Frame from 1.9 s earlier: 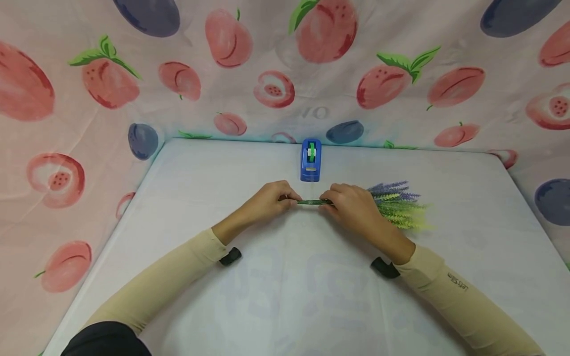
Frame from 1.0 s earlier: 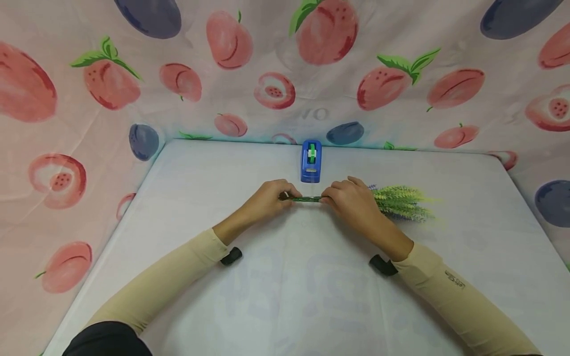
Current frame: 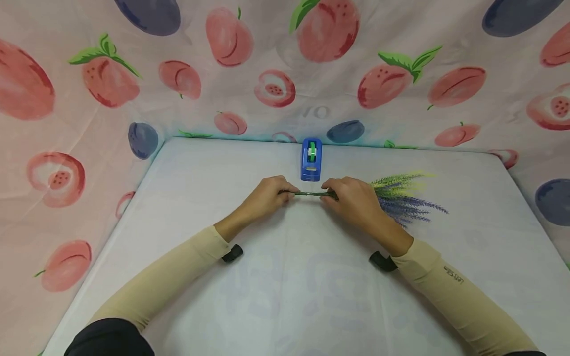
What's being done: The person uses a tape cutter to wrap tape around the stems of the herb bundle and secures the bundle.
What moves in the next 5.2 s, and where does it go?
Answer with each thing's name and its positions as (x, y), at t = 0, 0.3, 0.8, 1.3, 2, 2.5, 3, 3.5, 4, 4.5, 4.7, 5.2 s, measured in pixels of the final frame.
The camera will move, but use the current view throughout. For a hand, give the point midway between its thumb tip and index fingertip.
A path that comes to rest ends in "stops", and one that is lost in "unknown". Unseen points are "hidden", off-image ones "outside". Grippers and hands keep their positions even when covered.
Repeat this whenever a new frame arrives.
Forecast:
purple and yellow-green herb bundle: (379, 197) (379, 196) (377, 192) (377, 190) (378, 191) (376, 188) (375, 188) (377, 187) (377, 185) (376, 184) stops
left hand: (297, 194) (299, 193) (299, 192) (298, 189) (298, 187) (296, 186) (296, 185) stops
right hand: (323, 194) (323, 191) (323, 192) (325, 190) (325, 186) stops

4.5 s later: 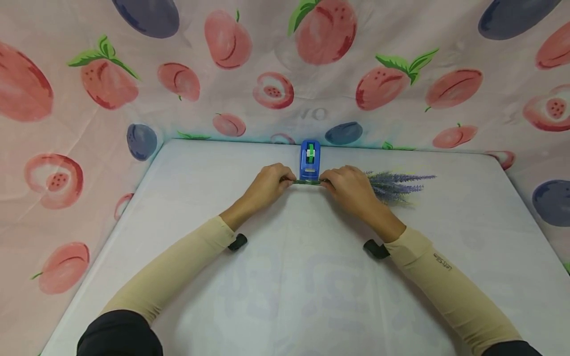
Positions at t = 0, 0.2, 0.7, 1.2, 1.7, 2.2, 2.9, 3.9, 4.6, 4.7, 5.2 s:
left hand: (295, 182) (295, 182) (295, 182) (295, 182) (296, 177) (297, 178) (304, 172) stops

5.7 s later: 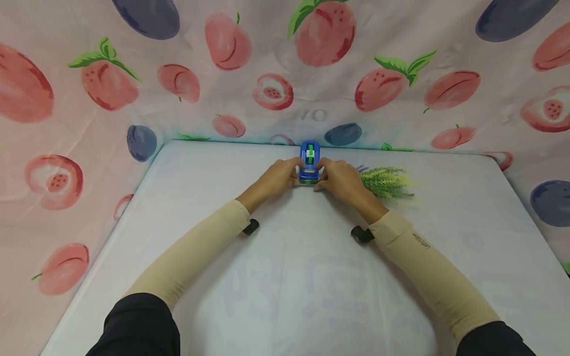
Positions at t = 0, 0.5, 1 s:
left hand: (302, 175) (293, 180) (288, 183)

